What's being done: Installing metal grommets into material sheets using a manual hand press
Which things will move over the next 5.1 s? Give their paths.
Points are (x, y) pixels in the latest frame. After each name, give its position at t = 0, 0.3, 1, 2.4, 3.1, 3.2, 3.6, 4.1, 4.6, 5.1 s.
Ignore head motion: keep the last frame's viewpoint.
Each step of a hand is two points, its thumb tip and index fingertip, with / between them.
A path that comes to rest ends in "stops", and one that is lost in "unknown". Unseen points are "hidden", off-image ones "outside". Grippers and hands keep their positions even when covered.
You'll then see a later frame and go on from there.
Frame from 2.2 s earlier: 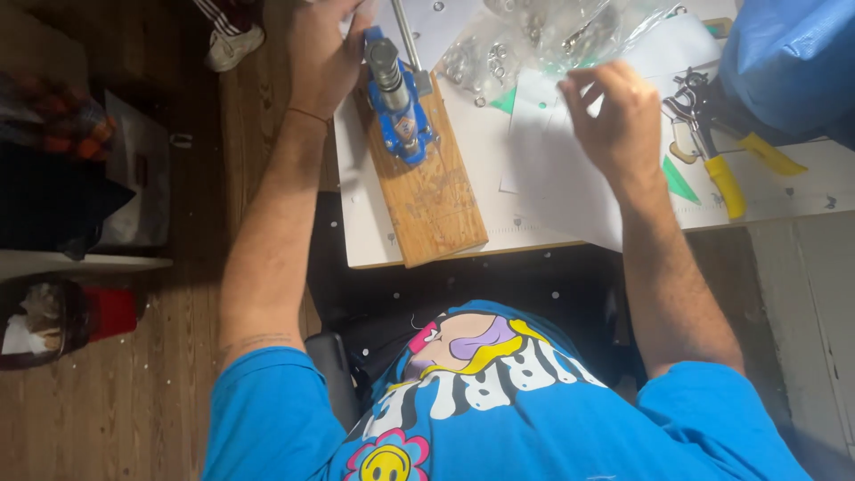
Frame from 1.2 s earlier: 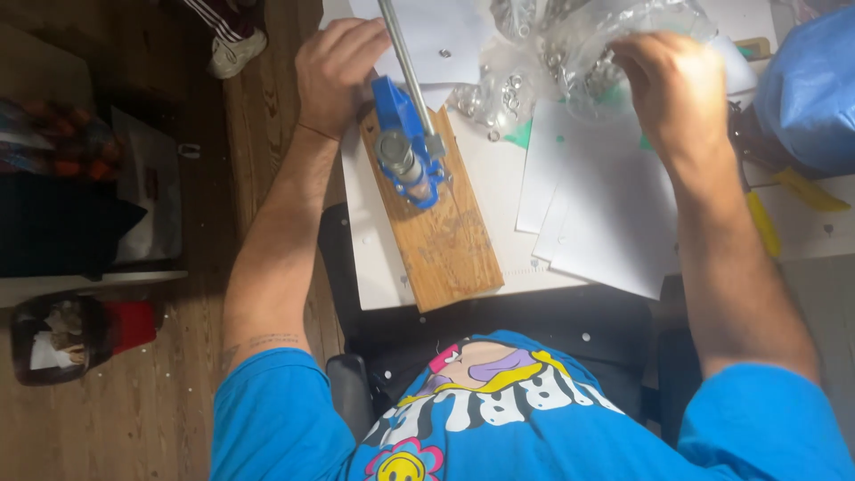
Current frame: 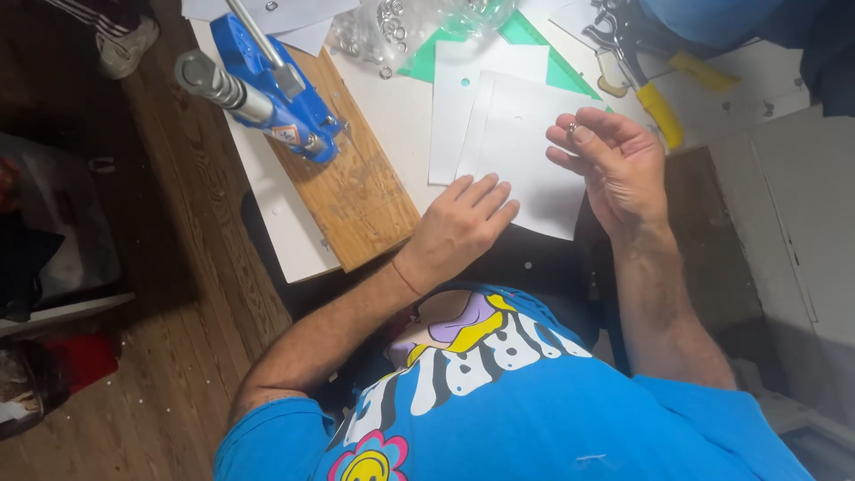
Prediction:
white sheet with two holes: (529, 155) (515, 175) (485, 186) (464, 158) (443, 167) (451, 165) (457, 173) (497, 183) (459, 258) (399, 264)
small metal grommet: (572, 130) (550, 125) hidden hidden hidden (481, 189) (480, 199) (471, 225) (459, 265) (374, 245)
left hand: (504, 221)/(517, 202) (483, 203)/(474, 208) (436, 167)/(447, 178) (452, 174)/(471, 187) (425, 181)/(425, 176) (425, 185)/(426, 182) (424, 200)/(431, 191) (443, 258)/(466, 247) (431, 266)/(410, 160) (372, 250)/(335, 204)
right hand: (573, 132)/(578, 113) (552, 120)/(558, 104) (523, 149)/(517, 146) (490, 212)/(486, 220) (501, 195)/(502, 185) (489, 200)/(488, 189) (481, 200)/(489, 184) (475, 205)/(544, 133) (475, 293)/(502, 282) (404, 194)/(396, 164)

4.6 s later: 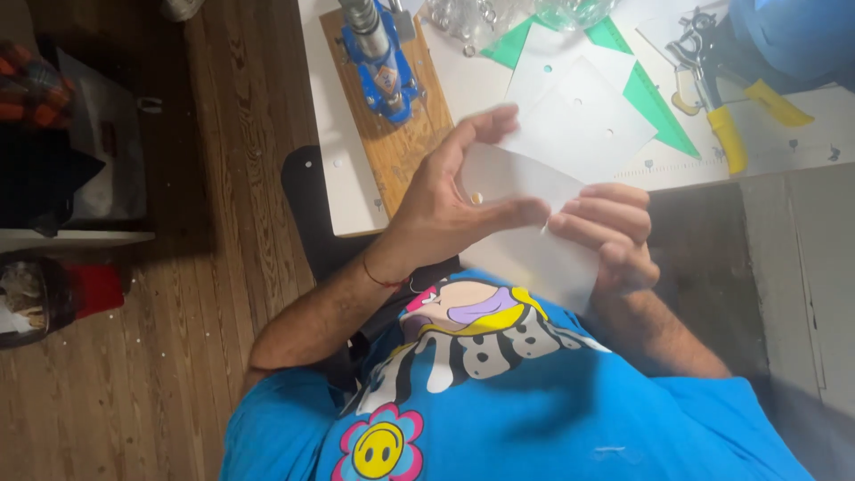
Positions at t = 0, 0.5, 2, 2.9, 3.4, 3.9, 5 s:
white sheet with two holes: (532, 227) (455, 232) (395, 147) (414, 147) (416, 150) (417, 149) (407, 163)
small metal grommet: (545, 224) (449, 203) hidden hidden hidden hidden hidden
left hand: (530, 213)/(512, 121) (449, 205)/(417, 159) (372, 105)/(336, 90) (410, 108)/(382, 109) stops
right hand: (551, 256)/(586, 246) (488, 159)/(479, 133) (389, 91)/(386, 85) outside (497, 22)/(496, 19) (484, 23)/(484, 28) (405, 111)/(403, 104)

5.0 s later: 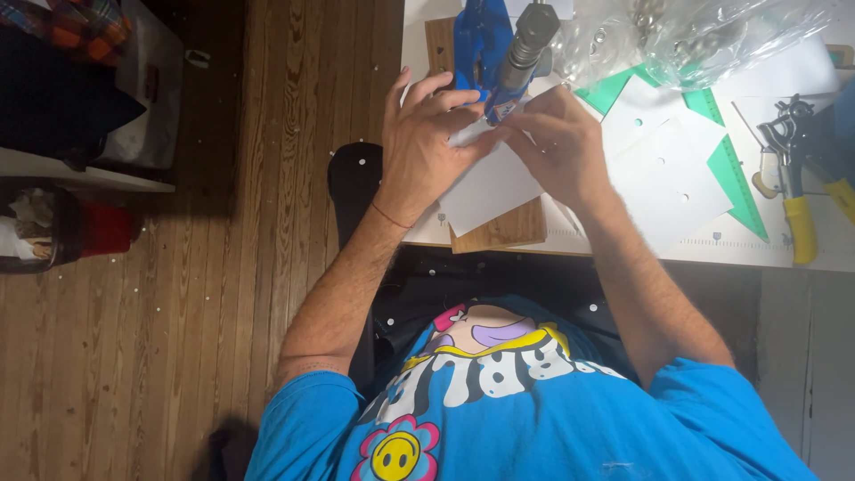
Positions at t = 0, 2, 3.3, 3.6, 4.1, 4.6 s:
white sheet with two holes: (488, 180) (489, 169) (478, 171) (506, 201) (634, 217) (648, 282)
metal lever of blue hand press: hidden (661, 17) hidden hidden hidden outside
small metal grommet: hidden hidden (492, 127) (529, 176) (644, 257) hidden
left hand: (505, 132)/(482, 118) (505, 135)/(488, 118) (447, 160)/(433, 111) (479, 189)/(487, 167) (532, 261)/(541, 264) (555, 253)/(570, 242)
right hand: (501, 129)/(502, 122) outside/(639, 6) unknown

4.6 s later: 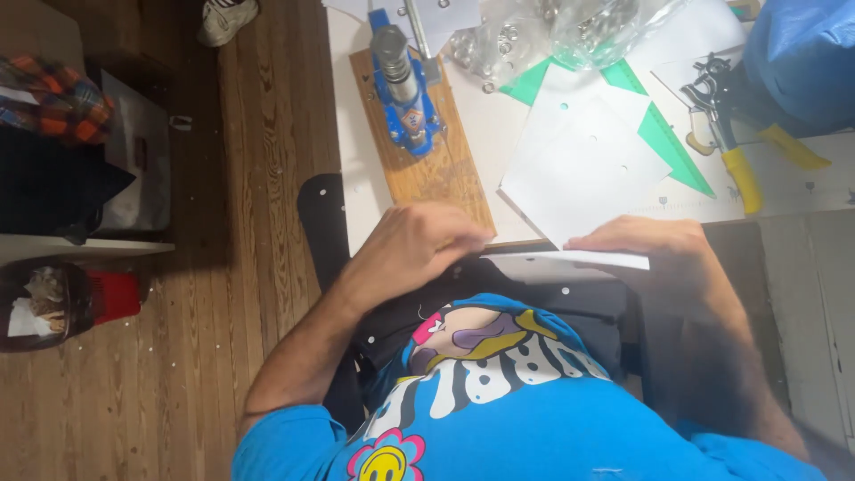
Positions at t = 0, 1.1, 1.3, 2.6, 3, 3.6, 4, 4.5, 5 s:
white sheet with two holes: (568, 259) (659, 199) (664, 196) (580, 193) (559, 194) (513, 208) (450, 176) (435, 180) (436, 161)
small metal grommet: hidden (698, 183) hidden hidden hidden (525, 184) (458, 141) (449, 144) (451, 128)
small metal grommet: hidden hidden hidden (555, 166) (532, 176) (485, 185) (416, 147) hidden hidden
left hand: (482, 247)/(493, 234) outside/(588, 8) (618, 52)/(623, 51) (552, 172)/(551, 161) (527, 180)/(527, 170) (475, 191)/(458, 166) (409, 151)/(376, 145) (401, 138)/(408, 125) (414, 137)/(404, 124)
right hand: (593, 261)/(573, 244) (708, 181)/(707, 165) (706, 172)/(708, 167) (602, 154)/(611, 144) (579, 162)/(587, 154) (520, 176)/(527, 170) (453, 140)/(458, 141) (452, 137)/(462, 127) (508, 49)/(502, 41)

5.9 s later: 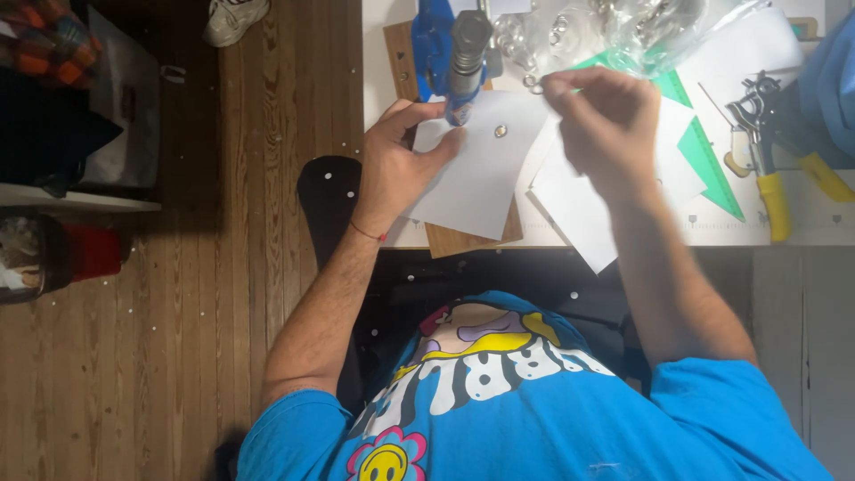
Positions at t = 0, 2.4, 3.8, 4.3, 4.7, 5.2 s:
white sheet with two holes: (477, 164) (473, 169) (386, 192) outside outside outside
white sheet with two holes: (588, 207) (588, 207) (588, 207) (588, 207) (613, 195) (745, 203)
metal lever of blue hand press: (484, 13) hidden outside stops
small metal grommet: (501, 131) (503, 123) (409, 151) outside outside outside
small metal grommet: hidden hidden (361, 144) (432, 60) outside outside
left hand: (461, 134)/(450, 114) (463, 146)/(448, 118) (350, 148)/(328, 114) outside (406, 81)/(410, 51) (663, 18)/(684, 28)

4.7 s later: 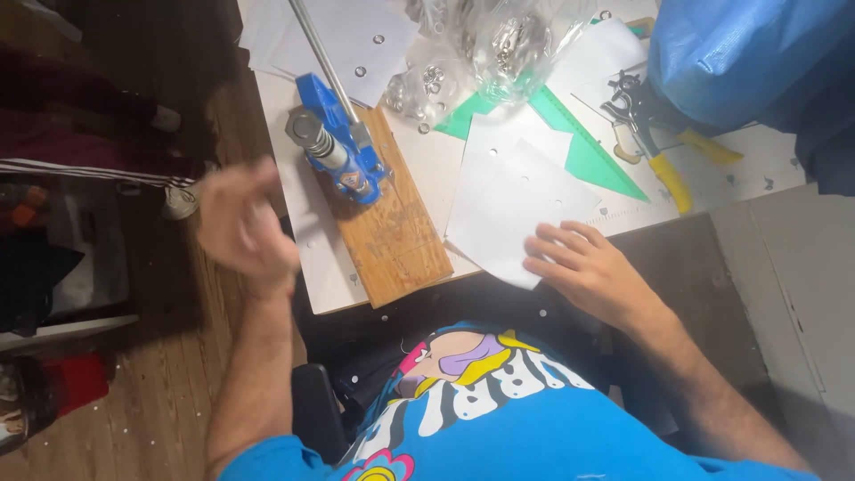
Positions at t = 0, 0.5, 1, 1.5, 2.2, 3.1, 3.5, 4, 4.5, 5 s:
white sheet with two holes: (518, 216) (626, 192) (570, 188) (577, 188) (567, 204) (560, 211) (568, 210) (557, 218) (535, 212) (527, 341)
small metal grommet: hidden hidden hidden hidden (528, 213) (511, 221) (510, 223) (508, 227) (499, 229) hidden
left hand: (271, 188)/(275, 158) (511, 61)/(533, 63) (495, 37)/(517, 46) (525, 199)/(535, 177) (515, 236)/(532, 214) (507, 232)/(512, 216) (476, 206)/(475, 188) (509, 233)/(494, 220) (499, 234)/(479, 184) (457, 301)/(470, 291)
right hand: (545, 276)/(524, 259) (684, 194)/(682, 196) (610, 199)/(617, 178) (598, 187)/(608, 169) (607, 200)/(595, 174) (594, 212)/(577, 216) (601, 209)/(583, 212) (597, 209)/(569, 190) (583, 216)/(549, 189) (703, 336)/(575, 351)

